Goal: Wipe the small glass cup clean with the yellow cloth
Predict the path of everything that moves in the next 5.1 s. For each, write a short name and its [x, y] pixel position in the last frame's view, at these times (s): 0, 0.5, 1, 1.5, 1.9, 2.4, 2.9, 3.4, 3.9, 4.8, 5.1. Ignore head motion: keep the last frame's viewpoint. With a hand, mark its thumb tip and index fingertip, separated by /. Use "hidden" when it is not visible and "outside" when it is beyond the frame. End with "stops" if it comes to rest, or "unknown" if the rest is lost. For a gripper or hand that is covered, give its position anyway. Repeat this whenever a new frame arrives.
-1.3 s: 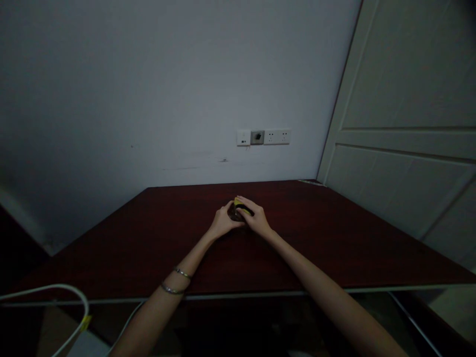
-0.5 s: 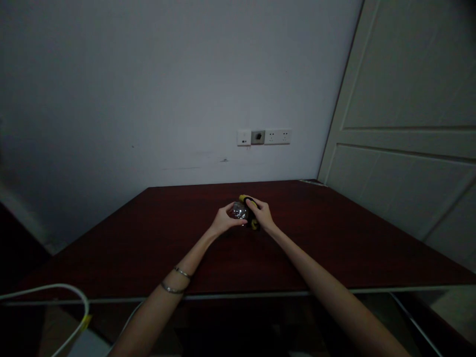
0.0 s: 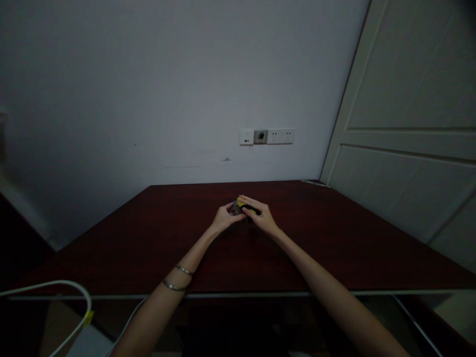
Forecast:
yellow and black cloth: [246, 208] [244, 208] [243, 212] [253, 215] [249, 211] [250, 212] [248, 219] [247, 208] [249, 210] [250, 209] [241, 212]
left hand: [246, 216]/[243, 205] [243, 217]/[242, 207] [243, 222]/[243, 210] [246, 215]/[244, 203] [241, 207]/[241, 210] [238, 207]/[243, 215] [246, 220]/[241, 205] [246, 220]/[238, 199] [246, 222]/[238, 198] [247, 228]/[241, 201] [246, 224]/[243, 202]
right hand: [244, 210]/[240, 200] [242, 214]/[236, 204] [240, 218]/[233, 209] [253, 198]/[247, 195] [241, 219]/[242, 194] [240, 214]/[246, 194] [240, 208]/[242, 201] [243, 209]/[240, 195] [245, 205]/[242, 193] [245, 207]/[241, 197] [240, 217]/[235, 206]

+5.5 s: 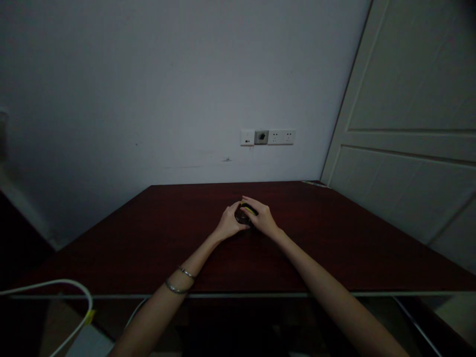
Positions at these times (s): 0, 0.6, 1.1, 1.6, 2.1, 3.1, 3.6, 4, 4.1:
yellow and black cloth: [248, 209] [250, 208] [252, 208] [253, 209] [249, 209] [251, 217] [249, 221] [252, 219] [254, 218]
left hand: [248, 227]/[242, 202] [250, 223]/[244, 203] [251, 221]/[246, 204] [251, 223]/[246, 205] [249, 219]/[245, 203] [241, 208]/[245, 213] [248, 220]/[245, 208] [250, 224]/[244, 204] [251, 226]/[244, 203]
right hand: [243, 211]/[240, 201] [245, 207]/[242, 198] [247, 204]/[244, 196] [246, 207]/[242, 199] [245, 209]/[242, 200] [241, 219]/[245, 196] [240, 211]/[245, 200] [252, 199]/[250, 197] [255, 198]/[254, 195]

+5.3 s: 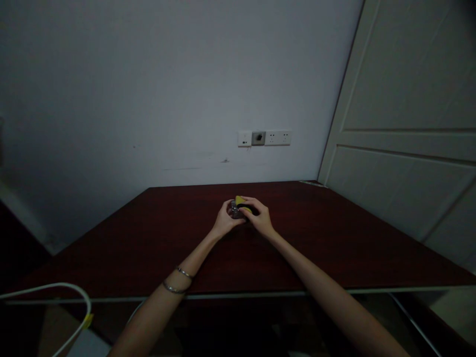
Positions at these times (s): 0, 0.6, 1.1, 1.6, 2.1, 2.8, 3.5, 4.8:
yellow and black cloth: [245, 206] [242, 208] [241, 211] [248, 206] [242, 208] [248, 206] [248, 207] [253, 212]
left hand: [246, 221]/[236, 202] [243, 219]/[234, 199] [243, 222]/[239, 202] [248, 227]/[241, 202] [247, 219]/[242, 202] [248, 218]/[242, 204] [245, 215]/[241, 203] [250, 225]/[246, 207]
right hand: [243, 210]/[242, 204] [240, 214]/[238, 207] [238, 216]/[235, 208] [245, 205]/[242, 201] [241, 212]/[239, 208] [244, 207]/[242, 200] [245, 204]/[242, 196] [249, 199]/[247, 197]

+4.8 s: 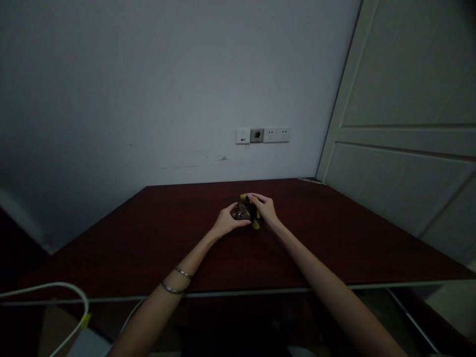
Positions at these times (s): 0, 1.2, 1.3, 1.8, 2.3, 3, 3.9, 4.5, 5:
yellow and black cloth: [252, 210] [249, 210] [249, 211] [250, 209] [241, 206] [239, 208] [241, 205] stops
right hand: [249, 197]/[246, 195] [240, 207]/[245, 192] [241, 206]/[245, 194] [242, 207]/[243, 193] [239, 212]/[234, 204] [237, 215]/[231, 206] [237, 209]/[232, 201] [239, 208]/[235, 200] [242, 205]/[238, 196]

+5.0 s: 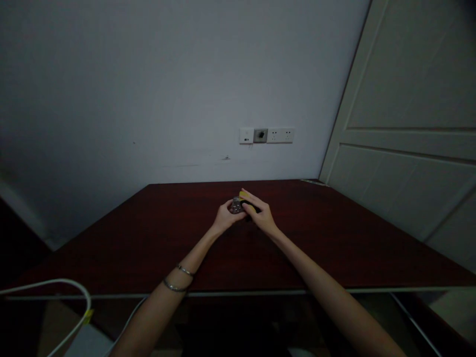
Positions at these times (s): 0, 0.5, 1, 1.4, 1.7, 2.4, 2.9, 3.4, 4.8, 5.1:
small glass cup: [236, 206] [241, 208] [242, 211] [236, 211] [239, 207] [239, 205] [238, 206] [241, 205] [240, 209] [243, 212]
yellow and black cloth: [248, 203] [252, 211] [251, 208] [246, 207] [250, 204] [252, 211] [250, 208] [253, 213] [251, 206] [253, 207]
left hand: [247, 214]/[241, 201] [250, 218]/[246, 205] [250, 222]/[245, 208] [247, 217]/[246, 208] [249, 216]/[246, 206] [246, 214]/[242, 203] [242, 207]/[243, 209] [247, 212]/[243, 199] [250, 220]/[241, 202] [252, 225]/[242, 202]
right hand: [245, 205]/[241, 196] [250, 197]/[245, 194] [246, 202]/[242, 197] [241, 212]/[236, 206] [248, 203]/[243, 198] [252, 198]/[245, 193] [239, 217]/[244, 193] [246, 203]/[247, 194] [248, 202]/[243, 195] [250, 200]/[244, 195]

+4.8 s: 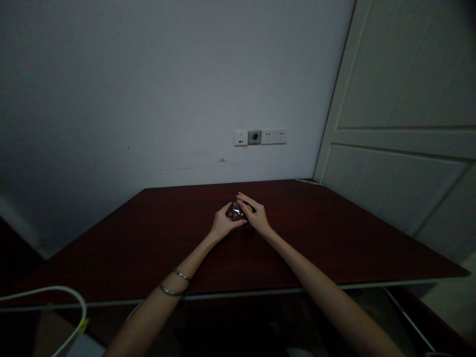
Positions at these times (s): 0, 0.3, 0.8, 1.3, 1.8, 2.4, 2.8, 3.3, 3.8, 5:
left hand: [245, 222]/[236, 204] [246, 226]/[237, 204] [246, 228]/[237, 204] [246, 226]/[238, 206] [243, 219]/[240, 211] [244, 219]/[241, 210] [244, 218]/[241, 207] [244, 217]/[242, 209] [243, 221]/[239, 210] [236, 208]/[237, 208]
right hand: [242, 204]/[237, 197] [244, 202]/[239, 196] [240, 207]/[235, 198] [240, 206]/[235, 199] [236, 216]/[228, 210] [238, 212]/[231, 208] [244, 201]/[237, 196] [244, 201]/[238, 197] [238, 207]/[233, 202] [235, 220]/[235, 198]

